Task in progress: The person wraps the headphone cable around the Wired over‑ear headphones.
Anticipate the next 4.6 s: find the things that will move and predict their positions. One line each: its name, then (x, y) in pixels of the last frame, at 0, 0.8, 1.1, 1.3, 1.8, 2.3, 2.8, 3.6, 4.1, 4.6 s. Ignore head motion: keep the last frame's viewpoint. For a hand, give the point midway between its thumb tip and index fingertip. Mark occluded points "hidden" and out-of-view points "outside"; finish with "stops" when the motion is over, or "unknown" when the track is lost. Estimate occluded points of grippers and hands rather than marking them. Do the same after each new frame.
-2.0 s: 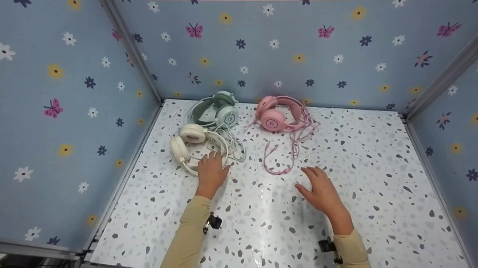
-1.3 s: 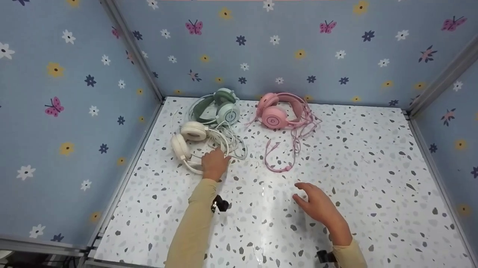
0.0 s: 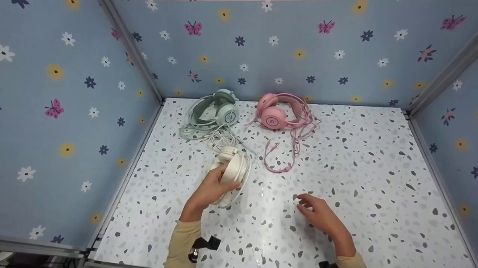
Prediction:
cream white wired headphones: (232, 171) (262, 175) (260, 177) (256, 177) (252, 174) (250, 173) (257, 170) (265, 149) (241, 139) (253, 143)
left hand: (234, 170) (241, 161) (235, 164) (226, 164) (223, 167) (221, 164) (217, 157) (219, 149) (200, 150) (220, 157)
right hand: (291, 197) (299, 198) (298, 198) (298, 198) (299, 199) (294, 198) (297, 176) (303, 183) (338, 191) (332, 176)

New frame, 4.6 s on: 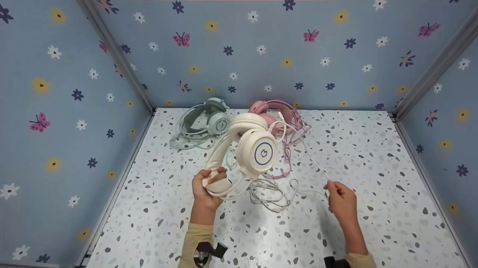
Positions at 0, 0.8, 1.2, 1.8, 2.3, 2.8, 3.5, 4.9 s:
cream white wired headphones: (243, 151) (265, 180) (254, 153) (248, 153) (231, 149) (208, 144) (203, 138) (219, 140)
left hand: (211, 166) (228, 177) (222, 167) (213, 166) (200, 164) (179, 159) (172, 159) (187, 148)
right hand: (323, 180) (313, 145) (285, 192) (276, 207) (288, 214) (320, 207) (309, 206) (300, 233)

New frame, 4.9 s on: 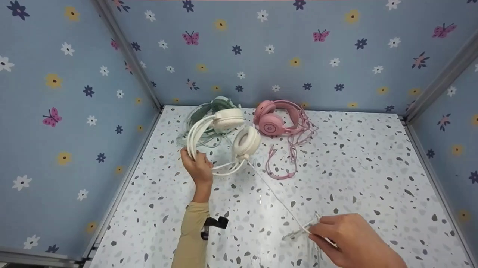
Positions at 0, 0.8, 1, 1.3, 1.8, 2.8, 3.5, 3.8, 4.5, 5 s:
cream white wired headphones: (226, 139) (256, 172) (264, 192) (266, 206) (258, 199) (251, 157) (229, 145) (199, 138) (210, 150) (245, 194)
left hand: (194, 146) (230, 153) (236, 164) (236, 173) (220, 173) (215, 165) (191, 158) (168, 157) (177, 150) (225, 163)
right hand: (304, 235) (328, 161) (327, 151) (325, 150) (306, 170) (294, 209) (313, 206) (333, 203) (348, 187) (342, 161)

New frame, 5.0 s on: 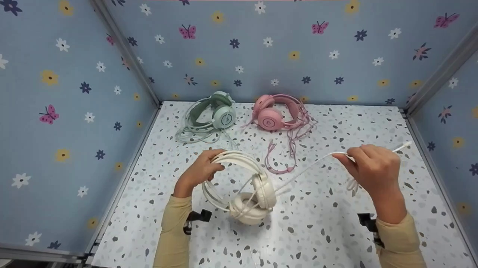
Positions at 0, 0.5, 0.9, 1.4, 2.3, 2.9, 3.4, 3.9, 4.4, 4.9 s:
cream white wired headphones: (243, 189) (260, 199) (271, 179) (248, 143) (208, 124) (207, 127) (239, 130) (223, 119) (221, 126) (196, 122)
left hand: (223, 159) (228, 167) (231, 161) (210, 148) (176, 144) (172, 145) (195, 140) (183, 136) (184, 141) (167, 143)
right hand: (340, 155) (318, 146) (303, 160) (303, 178) (358, 198) (366, 201) (287, 151) (278, 164) (317, 186) (337, 192)

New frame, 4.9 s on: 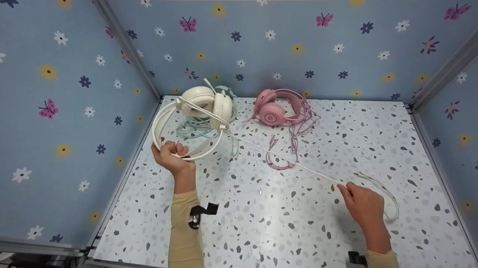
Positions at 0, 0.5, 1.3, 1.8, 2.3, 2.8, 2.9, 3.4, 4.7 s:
cream white wired headphones: (196, 118) (208, 131) (261, 202) (271, 171) (233, 132) (225, 133) (225, 133) (226, 138) (265, 203)
left hand: (167, 138) (177, 133) (239, 167) (227, 159) (200, 145) (192, 146) (191, 146) (193, 141) (228, 168)
right hand: (338, 189) (362, 181) (338, 140) (306, 162) (307, 186) (316, 191) (316, 191) (321, 190) (297, 156)

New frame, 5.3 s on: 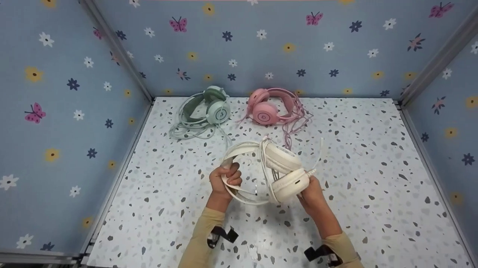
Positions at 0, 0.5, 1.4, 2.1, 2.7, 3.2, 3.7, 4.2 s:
cream white wired headphones: (270, 173) (268, 163) (289, 166) (343, 142) (354, 131) (353, 136) stops
left hand: (227, 161) (229, 163) (251, 171) (250, 181) (250, 183) (250, 184) (253, 183) (253, 186)
right hand: (287, 170) (283, 172) (297, 167) (350, 140) (363, 131) (367, 136) (368, 136) (362, 133)

